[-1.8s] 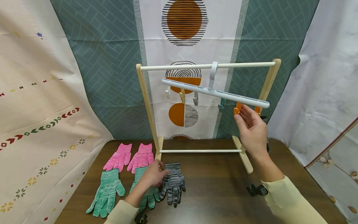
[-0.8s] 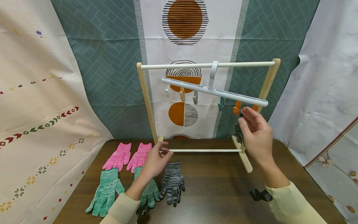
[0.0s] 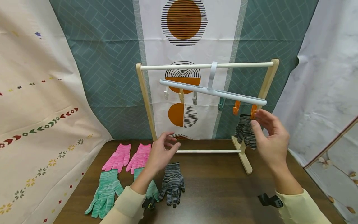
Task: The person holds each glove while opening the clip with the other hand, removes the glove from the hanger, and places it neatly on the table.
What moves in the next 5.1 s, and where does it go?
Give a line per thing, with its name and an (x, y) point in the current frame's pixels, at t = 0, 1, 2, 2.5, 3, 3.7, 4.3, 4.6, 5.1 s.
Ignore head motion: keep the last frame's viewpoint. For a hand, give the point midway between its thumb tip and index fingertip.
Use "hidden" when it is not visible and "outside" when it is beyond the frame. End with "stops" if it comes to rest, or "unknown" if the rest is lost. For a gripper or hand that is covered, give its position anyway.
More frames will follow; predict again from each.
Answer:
gray striped knit glove: (246, 131) (246, 131) (246, 131) (246, 131) (246, 131) (246, 131) (243, 152) (245, 154) (243, 156)
left hand: (176, 139) (194, 133) (204, 136) (205, 137) (209, 137) (218, 134) (231, 133) (232, 135) (230, 136)
right hand: (255, 116) (258, 109) (248, 108) (249, 110) (249, 115) (246, 118) (242, 120) stops

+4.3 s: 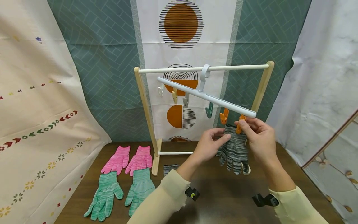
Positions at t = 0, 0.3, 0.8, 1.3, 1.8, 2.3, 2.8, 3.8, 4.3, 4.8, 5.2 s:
gray striped knit glove: (235, 149) (236, 150) (235, 152) (232, 151) (226, 151) (222, 153) (216, 156) (206, 164) (204, 171) (203, 176) (202, 179)
pale blue clip hanger: (201, 95) (202, 95) (202, 96) (203, 95) (205, 95) (206, 95) (207, 95) stops
left hand: (228, 133) (229, 136) (227, 136) (225, 137) (220, 138) (215, 141) (210, 144) (199, 151) (197, 159) (196, 163) (195, 166)
right hand: (239, 120) (239, 120) (239, 120) (240, 119) (242, 118) (244, 117) (245, 113) (248, 109) (249, 110) (250, 115) (250, 121)

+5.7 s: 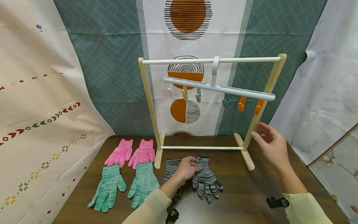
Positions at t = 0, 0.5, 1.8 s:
left hand: (199, 165) (197, 165) (178, 152)
right hand: (255, 128) (255, 134) (255, 140)

